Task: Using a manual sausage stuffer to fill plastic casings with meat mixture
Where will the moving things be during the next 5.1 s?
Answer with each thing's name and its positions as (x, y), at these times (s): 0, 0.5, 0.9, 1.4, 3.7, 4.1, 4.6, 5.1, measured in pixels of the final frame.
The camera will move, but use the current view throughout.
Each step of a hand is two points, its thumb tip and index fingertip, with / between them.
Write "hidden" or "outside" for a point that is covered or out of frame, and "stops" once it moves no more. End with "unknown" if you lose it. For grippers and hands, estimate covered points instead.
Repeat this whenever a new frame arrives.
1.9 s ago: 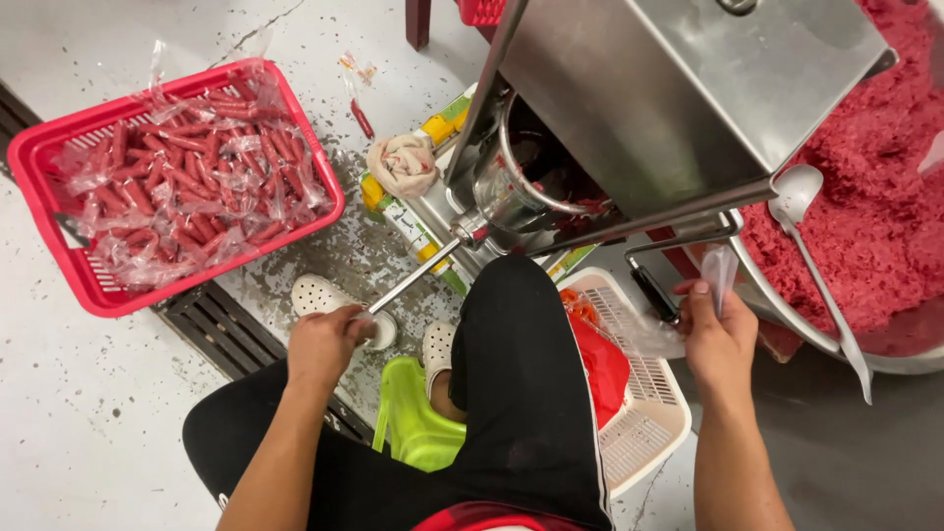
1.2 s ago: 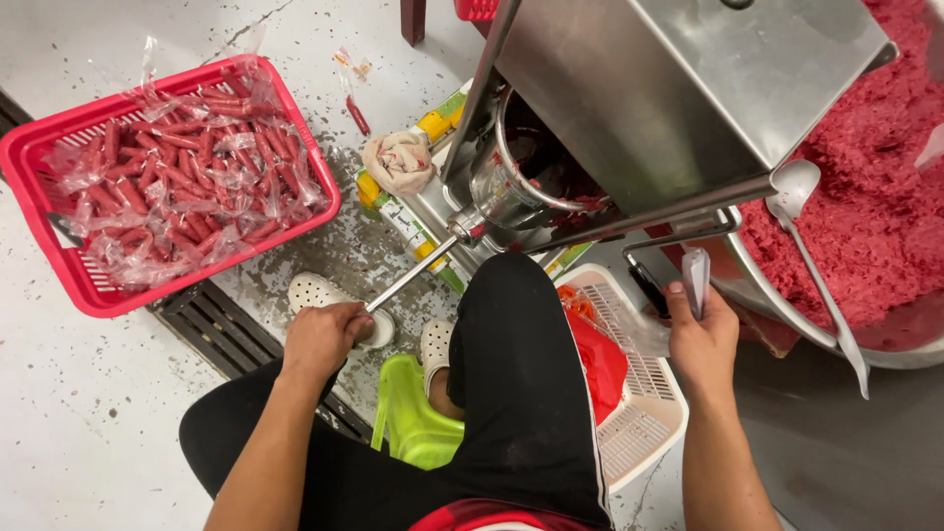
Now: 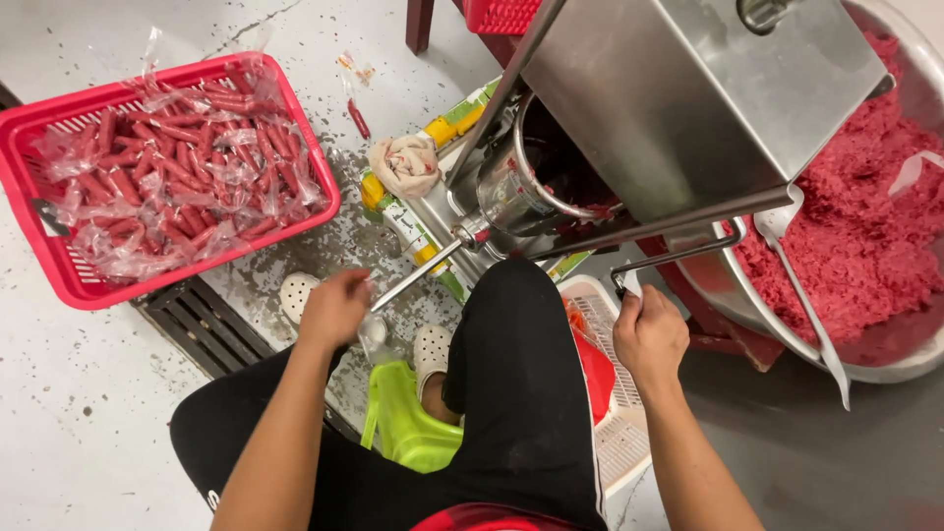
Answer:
metal crank with black grip: (668, 258) (669, 255) (670, 254) (670, 262) (871, 278) (655, 308) (674, 257) (674, 257)
bunch of clear plastic casings: (633, 292) (632, 289) (632, 288) (625, 299) (926, 430) (593, 400) (585, 392) (511, 422)
clear plastic sausage casing: (372, 332) (363, 316) (370, 308) (383, 303) (392, 296) (363, 317) hidden hidden
left hand: (379, 293)/(373, 283) (361, 322)/(375, 303) (377, 311)/(376, 304) (397, 307)/(382, 311) (403, 286)/(397, 313) (370, 329)/(366, 329) (398, 293)/(407, 287) (511, 381)/(501, 380)
right hand: (633, 296)/(635, 307) (633, 293)/(637, 308) (631, 292)/(636, 306) (608, 298)/(626, 317) (858, 491)/(838, 443) (591, 389)/(596, 398) (619, 357)/(586, 367) (500, 393)/(485, 400)

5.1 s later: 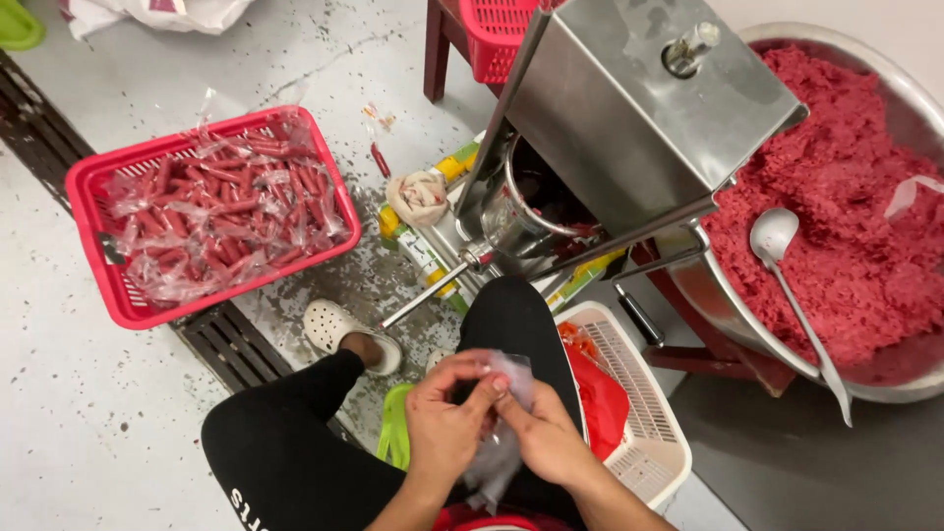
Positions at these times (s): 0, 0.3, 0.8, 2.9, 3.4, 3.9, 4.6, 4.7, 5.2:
metal crank with black grip: (649, 268) (649, 268) (649, 268) hidden (823, 185) (845, 243) (640, 283) stops
bunch of clear plastic casings: (501, 416) (502, 417) (549, 405) hidden (883, 243) (906, 284) (596, 399) (581, 434) (526, 438)
clear plastic sausage casing: hidden hidden (418, 392) (423, 297) (384, 336) (378, 326) hidden hidden hidden
left hand: (500, 376)/(492, 376) (490, 382)/(502, 373) (379, 345)/(380, 342) (434, 288)/(431, 308) (414, 307)/(414, 327) (388, 328)/(381, 338) (468, 343)/(466, 311) (523, 389)/(532, 347) (513, 386)/(498, 394)
right hand: (492, 390)/(479, 398) (495, 391)/(477, 389) (582, 351)/(556, 367) unknown

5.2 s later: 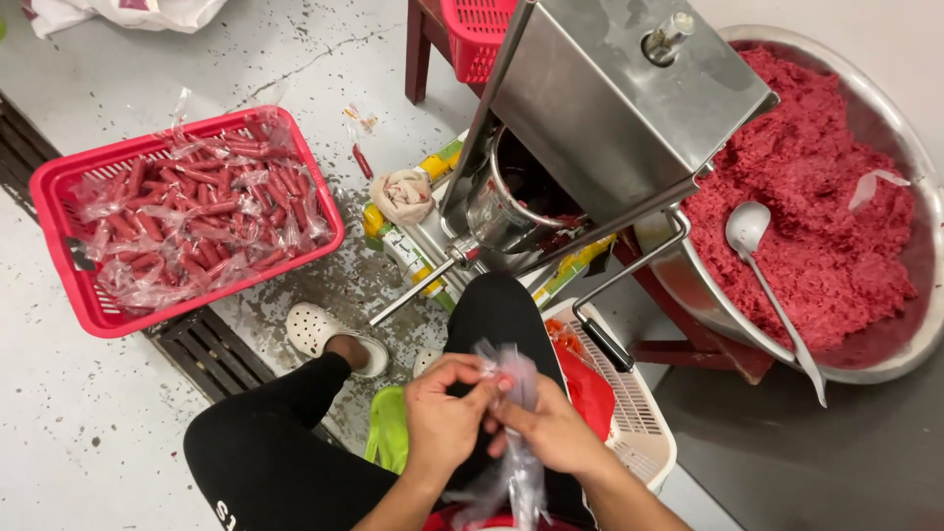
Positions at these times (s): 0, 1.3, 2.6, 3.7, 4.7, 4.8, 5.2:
metal crank with black grip: (624, 273) (624, 273) (738, 256) hidden (627, 295) stops
bunch of clear plastic casings: (516, 428) (628, 391) (746, 267) hidden (499, 446) (502, 444) (495, 444)
clear plastic sausage casing: hidden (348, 327) (416, 291) (360, 323) hidden hidden hidden
left hand: (502, 377)/(488, 385) (351, 327)/(343, 317) (419, 289)/(420, 306) (367, 317)/(358, 330) (453, 375)/(461, 374) (464, 390)/(459, 411) (433, 384)/(448, 368)
right hand: (489, 402)/(479, 392) (635, 346)/(613, 359) (749, 240)/(761, 242) unknown

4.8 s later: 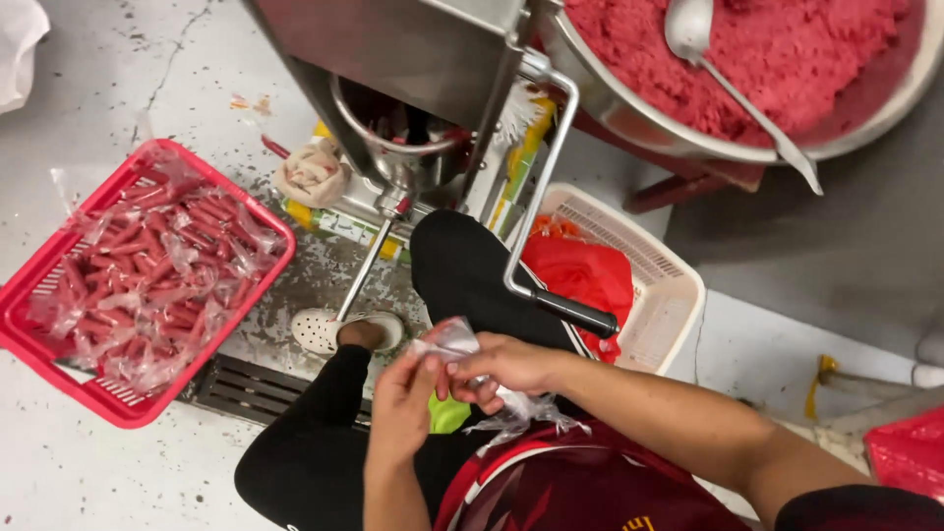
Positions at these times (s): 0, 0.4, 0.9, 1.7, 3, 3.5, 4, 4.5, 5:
metal crank with black grip: (538, 199) (538, 199) (538, 199) (538, 199) outside (595, 121) (566, 160) (577, 135) hidden
bunch of clear plastic casings: (494, 383) (487, 386) (482, 387) (520, 421) outside (650, 143) (552, 212) (562, 183) hidden
clear plastic sausage casing: hidden (416, 362) (427, 363) (366, 373) (360, 283) (369, 264) (351, 321) (353, 306) (338, 322)
left hand: (431, 355)/(438, 374) (396, 366)/(413, 337) (421, 365)/(420, 339) (314, 339)/(309, 336) (364, 305)/(362, 301) (371, 262)/(379, 285) (364, 283)/(373, 293) (353, 299)/(364, 315) (342, 337)/(346, 341)
right hand: (449, 376)/(446, 387) (446, 370)/(453, 384) (438, 366)/(450, 389) (507, 418)/(514, 430) outside (562, 148)/(602, 166) (531, 237)/(572, 258) (560, 201)/(579, 214) unknown

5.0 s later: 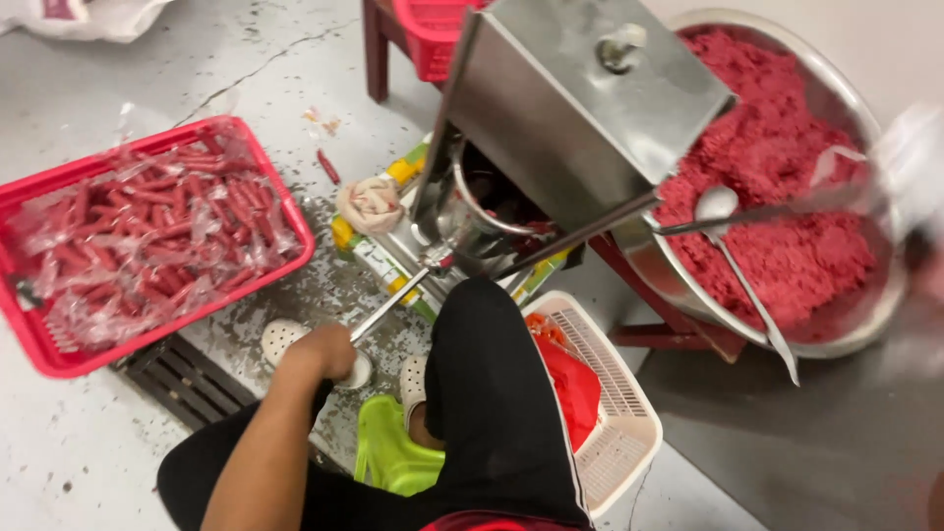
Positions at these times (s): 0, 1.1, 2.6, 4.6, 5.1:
metal crank with black grip: hidden (597, 312) (602, 294) (671, 248) (605, 306)
bunch of clear plastic casings: hidden (600, 457) (493, 467) (729, 262) (623, 452)
clear plastic sausage casing: hidden hidden (440, 421) (386, 302) (367, 327)
left hand: (341, 360)/(341, 365) (466, 390)/(469, 365) (430, 416)/(450, 387) (386, 314)/(382, 327) (386, 306)/(392, 318)

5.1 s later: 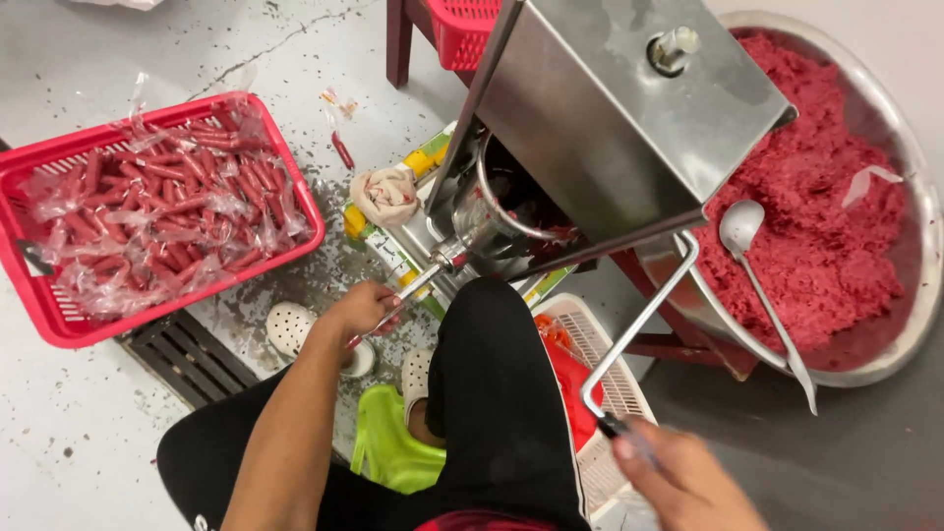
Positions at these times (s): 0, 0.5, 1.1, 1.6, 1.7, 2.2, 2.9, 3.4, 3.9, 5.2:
metal crank with black grip: (637, 324) (649, 329) (643, 259) stops
bunch of clear plastic casings: (637, 472) (664, 476) (582, 396) (521, 468) (517, 472) (517, 491) (645, 426) (639, 413) (635, 413) (627, 319)
clear plastic sausage casing: (376, 317) (349, 341) (235, 224) hidden hidden hidden hidden hidden hidden hidden
clear plastic sausage casing: hidden hidden hidden (490, 402) (486, 410) (423, 423) (330, 345) (339, 342) (338, 346) (355, 336)
left hand: (396, 297)/(401, 309) (374, 318)/(376, 335) (268, 250)/(235, 245) (497, 413)/(515, 380) (491, 412)/(514, 387) (370, 357)/(381, 352) (330, 336)/(319, 336) (337, 343)/(338, 335) (344, 341)/(336, 334) (370, 328)/(363, 323)
right hand: (618, 420)/(641, 457) (653, 440)/(658, 424) (608, 344)/(591, 353) (503, 440)/(496, 453) (500, 444)/(493, 465) (499, 478)/(512, 504) (643, 398)/(646, 418) (633, 387)/(636, 407) (630, 387)/(631, 401) (620, 291)/(629, 312)

